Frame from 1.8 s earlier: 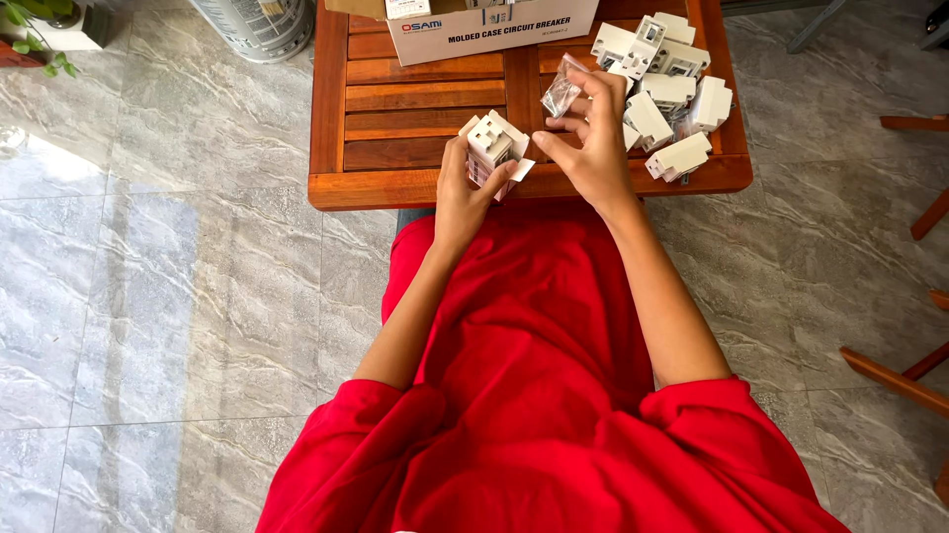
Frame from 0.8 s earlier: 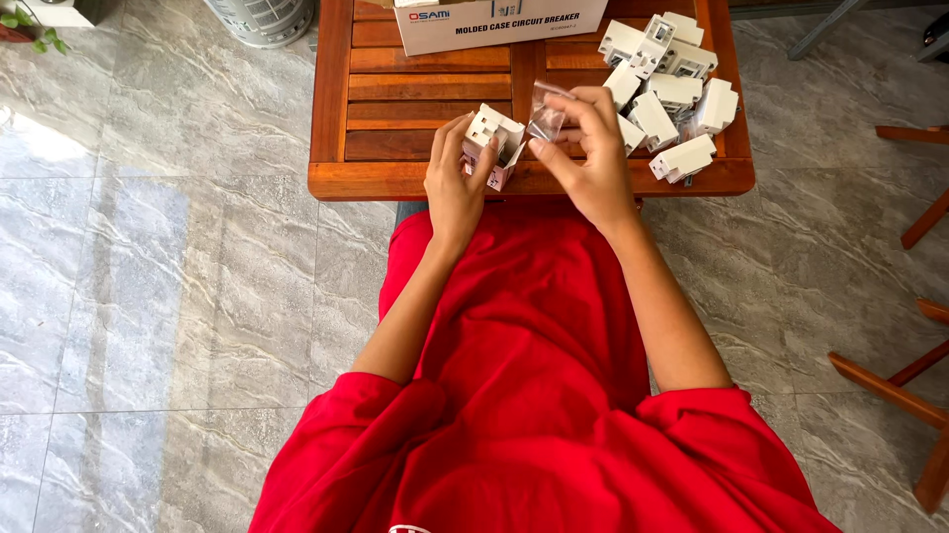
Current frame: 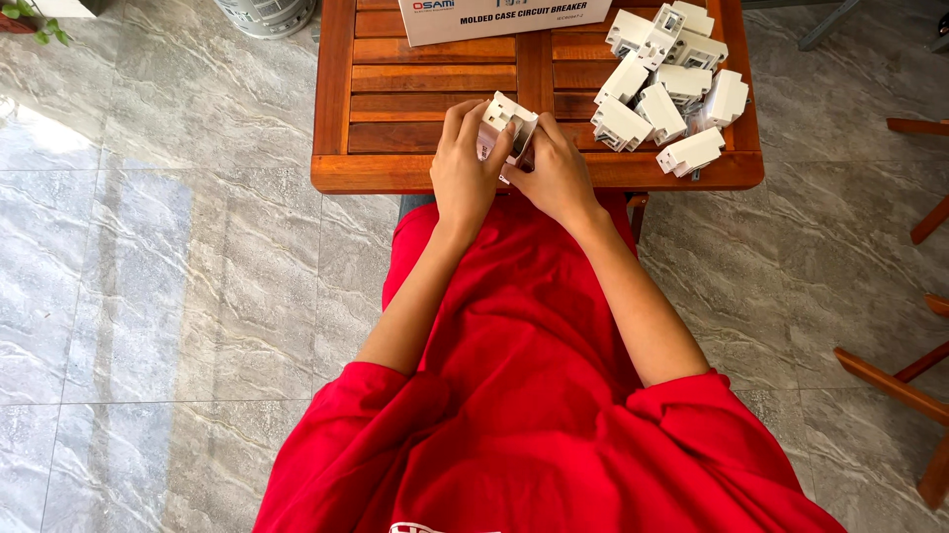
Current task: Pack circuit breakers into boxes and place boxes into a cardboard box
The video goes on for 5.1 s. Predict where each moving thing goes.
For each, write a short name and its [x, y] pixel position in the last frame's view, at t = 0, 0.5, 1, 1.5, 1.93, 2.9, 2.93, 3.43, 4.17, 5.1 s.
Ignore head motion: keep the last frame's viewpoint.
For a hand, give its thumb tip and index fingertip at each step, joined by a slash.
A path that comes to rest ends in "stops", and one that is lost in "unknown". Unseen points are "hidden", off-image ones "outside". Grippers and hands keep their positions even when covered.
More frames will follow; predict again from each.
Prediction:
small white product box: [504, 139] [506, 139] [502, 138] [499, 126] [499, 126] [506, 141] [505, 142] [495, 147] [494, 147] [498, 92]
clear bag of screws: [520, 139] [526, 149] [569, 120] [550, 130] [523, 165] hidden hidden hidden hidden hidden
left hand: [511, 126]/[492, 107] [521, 139]/[497, 114] [510, 139]/[495, 130] [533, 155]/[527, 135] [504, 145]/[516, 148] [520, 162]/[501, 128] [518, 162]/[500, 127] [513, 153]/[488, 124] [520, 164]/[486, 119] [506, 110]/[490, 64]
right hand: [498, 170]/[525, 153] [498, 173]/[526, 155] [566, 123]/[573, 110] [557, 142]/[567, 115] [527, 163]/[518, 151] [530, 128]/[512, 112] [534, 122]/[520, 98] [504, 137]/[501, 127] [507, 135]/[496, 127] [669, 362]/[681, 370]

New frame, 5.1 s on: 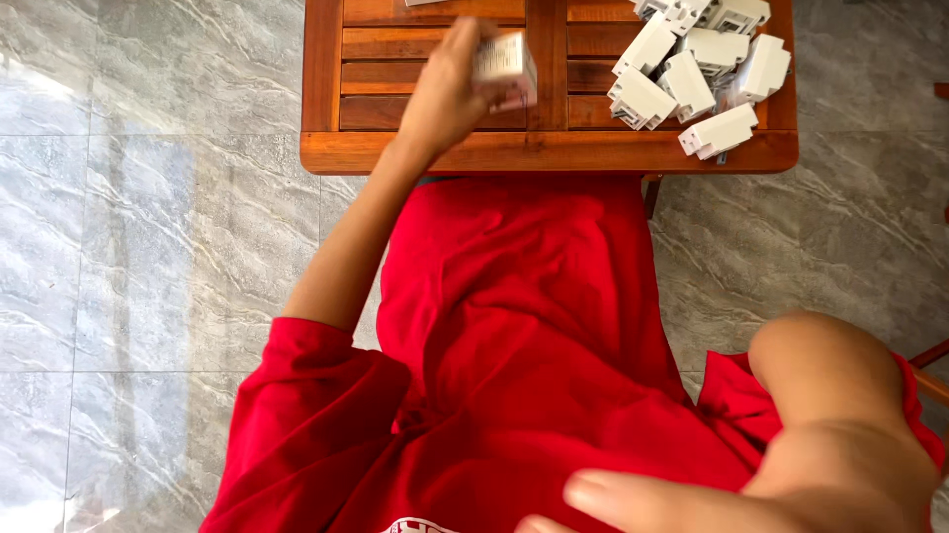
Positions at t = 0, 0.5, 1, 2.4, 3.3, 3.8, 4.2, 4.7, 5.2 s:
small white product box: [504, 70] hidden hidden outside stops
white circuit breaker: [688, 9] [688, 9] [688, 9] [546, 103] [577, 134] [592, 126] [580, 132] [570, 114] [546, 119]
right hand: [682, 397]/[694, 406] [798, 364]/[813, 371] [797, 133]/[823, 92] [538, 101]/[576, 32] [580, 107]/[602, 59] [617, 72]/[597, 40] [562, 120]/[582, 45] [552, 103]/[568, 60] [544, 120]/[565, 47]

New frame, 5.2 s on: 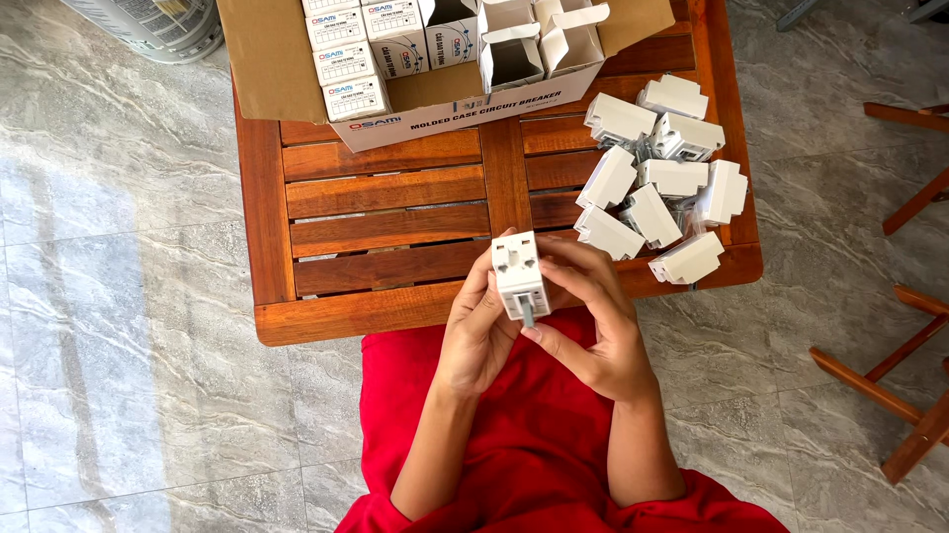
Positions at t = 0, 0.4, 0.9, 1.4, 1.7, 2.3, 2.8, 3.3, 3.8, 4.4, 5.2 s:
white circuit breaker: [520, 277] [523, 273] [513, 270] [524, 261] [544, 264] [534, 269] [525, 270] [541, 267] [537, 277] [534, 289] [575, 310]
left hand: [495, 277]/[506, 238] [505, 274]/[505, 226] [501, 286]/[486, 232] [515, 292]/[498, 233] [548, 315]/[524, 244] [552, 327]/[509, 238] [550, 327]/[493, 239] [543, 323]/[520, 259] [545, 329]/[515, 256] [540, 324]/[514, 256] [465, 214]/[490, 167]
right hand: [525, 326]/[540, 263] [540, 307]/[553, 240] [540, 303]/[547, 259] [549, 278]/[556, 232] [574, 272]/[562, 226] [552, 315]/[559, 250] [545, 304]/[551, 241] [568, 281]/[570, 222] [572, 274]/[557, 229] [558, 265]/[532, 275] [592, 329]/[563, 277]

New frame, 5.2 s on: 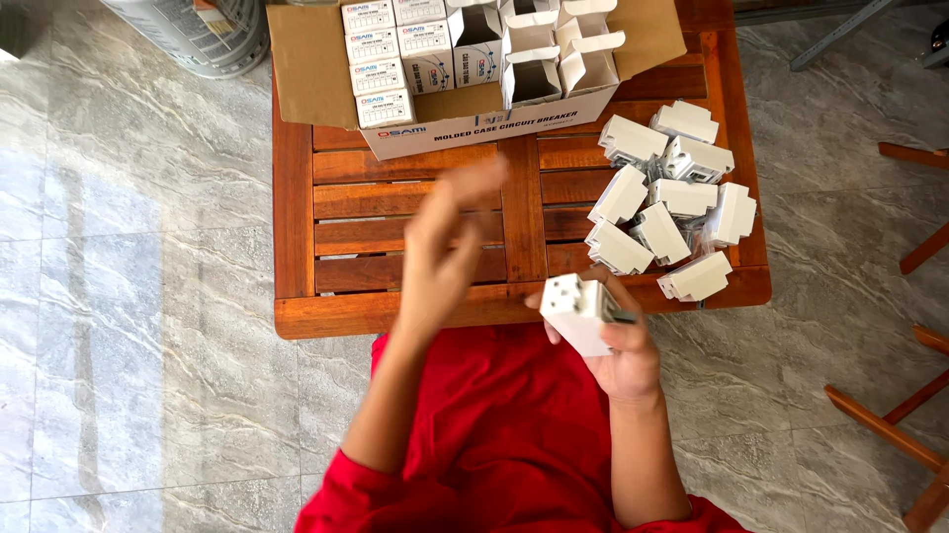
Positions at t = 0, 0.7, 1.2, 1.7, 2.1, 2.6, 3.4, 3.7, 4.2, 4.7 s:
white circuit breaker: [583, 314] [626, 318] [627, 340] [534, 300] [531, 260] [517, 252] [526, 267] [523, 265] [520, 266] [514, 267]
small white product box: [476, 47] [486, 36] [480, 221] [511, 256] [511, 268] [514, 261] [523, 271] [525, 270] [521, 271] [517, 273]
clear bag of screws: hidden hidden hidden hidden hidden hidden hidden [661, 169] [693, 159] [561, 263]
left hand: [482, 215]/[507, 171] [493, 44]/[457, 10] [494, 227]/[460, 180] [544, 287]/[508, 227] [546, 286]/[511, 233] [543, 288]/[509, 234] [563, 289]/[512, 233] [557, 289]/[516, 238] [554, 291]/[513, 240] [555, 293]/[508, 238]
right hand: [598, 332]/[571, 283] [658, 304]/[616, 264] [663, 322]/[617, 287] [552, 310]/[561, 245] [519, 266]/[536, 229] [508, 269]/[519, 241] [642, 220]/[645, 220] [660, 175]/[673, 172] [721, 152]/[728, 144] [583, 261]/[570, 237]

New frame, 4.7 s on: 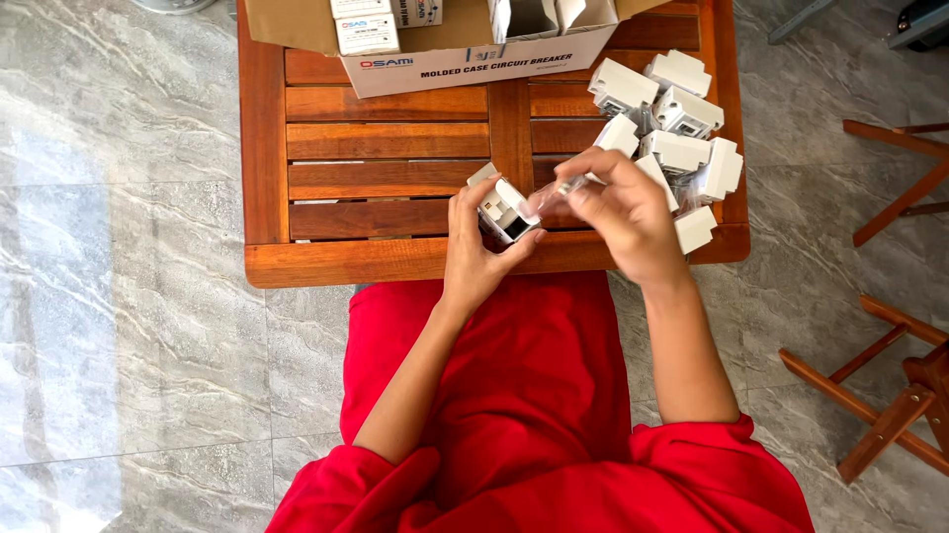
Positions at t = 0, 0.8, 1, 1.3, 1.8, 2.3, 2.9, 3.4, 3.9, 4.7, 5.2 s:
small white product box: [504, 213] [508, 210] [507, 213] [503, 215] [504, 216] [467, 142] [426, 5] stops
white circuit breaker: [692, 230] [692, 230] [692, 230] [692, 230] [692, 230] [692, 230] [692, 230] [692, 230] [606, 220] [506, 184] [519, 189]
left hand: [542, 235]/[496, 176] [547, 248]/[463, 173] [536, 235]/[493, 184] [519, 230]/[505, 206] [516, 235]/[486, 185] [463, 169]/[453, 119] [406, 11]/outside [559, 216]/[572, 196] [545, 239]/[556, 213] [494, 200]/[491, 162] [511, 206]/[507, 163]
right hand: [575, 193]/[563, 168] [535, 228]/[504, 221] [529, 230]/[505, 210] [508, 232]/[515, 179] [490, 231]/[488, 210] [514, 206]/[524, 167] [529, 218]/[534, 189] [661, 242]/[737, 213] [579, 246]/[648, 195] [498, 215]/[521, 146] [513, 200]/[531, 164]

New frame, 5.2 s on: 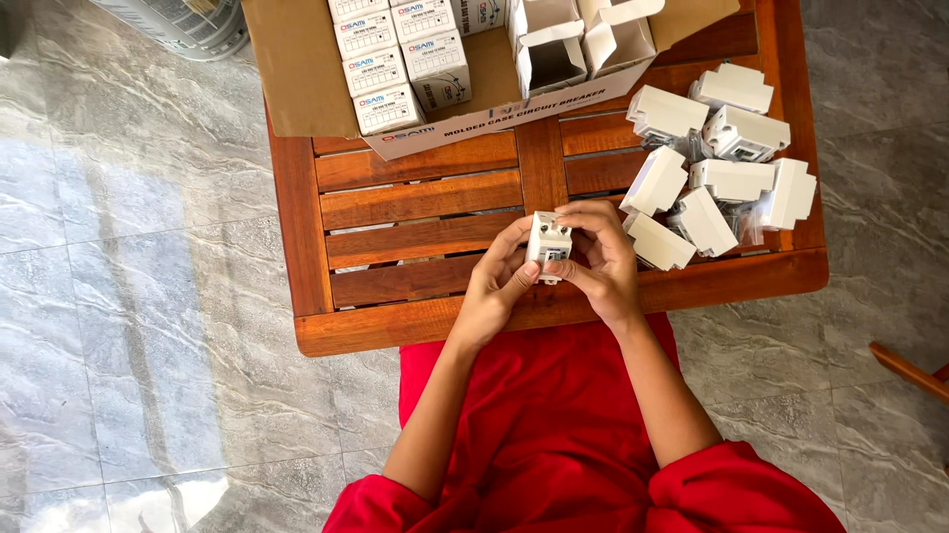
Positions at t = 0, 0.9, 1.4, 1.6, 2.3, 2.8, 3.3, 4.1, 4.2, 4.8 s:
white circuit breaker: [549, 246] [521, 248] [518, 243] [516, 236] [520, 231] [528, 232] [537, 227] [535, 235] [529, 233] [544, 226]
left hand: [540, 265]/[534, 217] [499, 239]/[510, 207] [495, 232]/[513, 206] [494, 231]/[505, 203] [502, 242]/[501, 204] [503, 244]/[509, 215] [522, 253]/[519, 247] [517, 249]/[511, 213] [512, 246]/[508, 213] [510, 246]/[514, 225]
right hand: [542, 262]/[559, 222] [522, 277]/[525, 231] [525, 273]/[531, 248] [536, 258]/[542, 240] [543, 255]/[550, 230] [540, 256]/[555, 219] [547, 253]/[556, 210] [531, 268]/[550, 211] [529, 268]/[546, 210] [533, 264]/[563, 199]

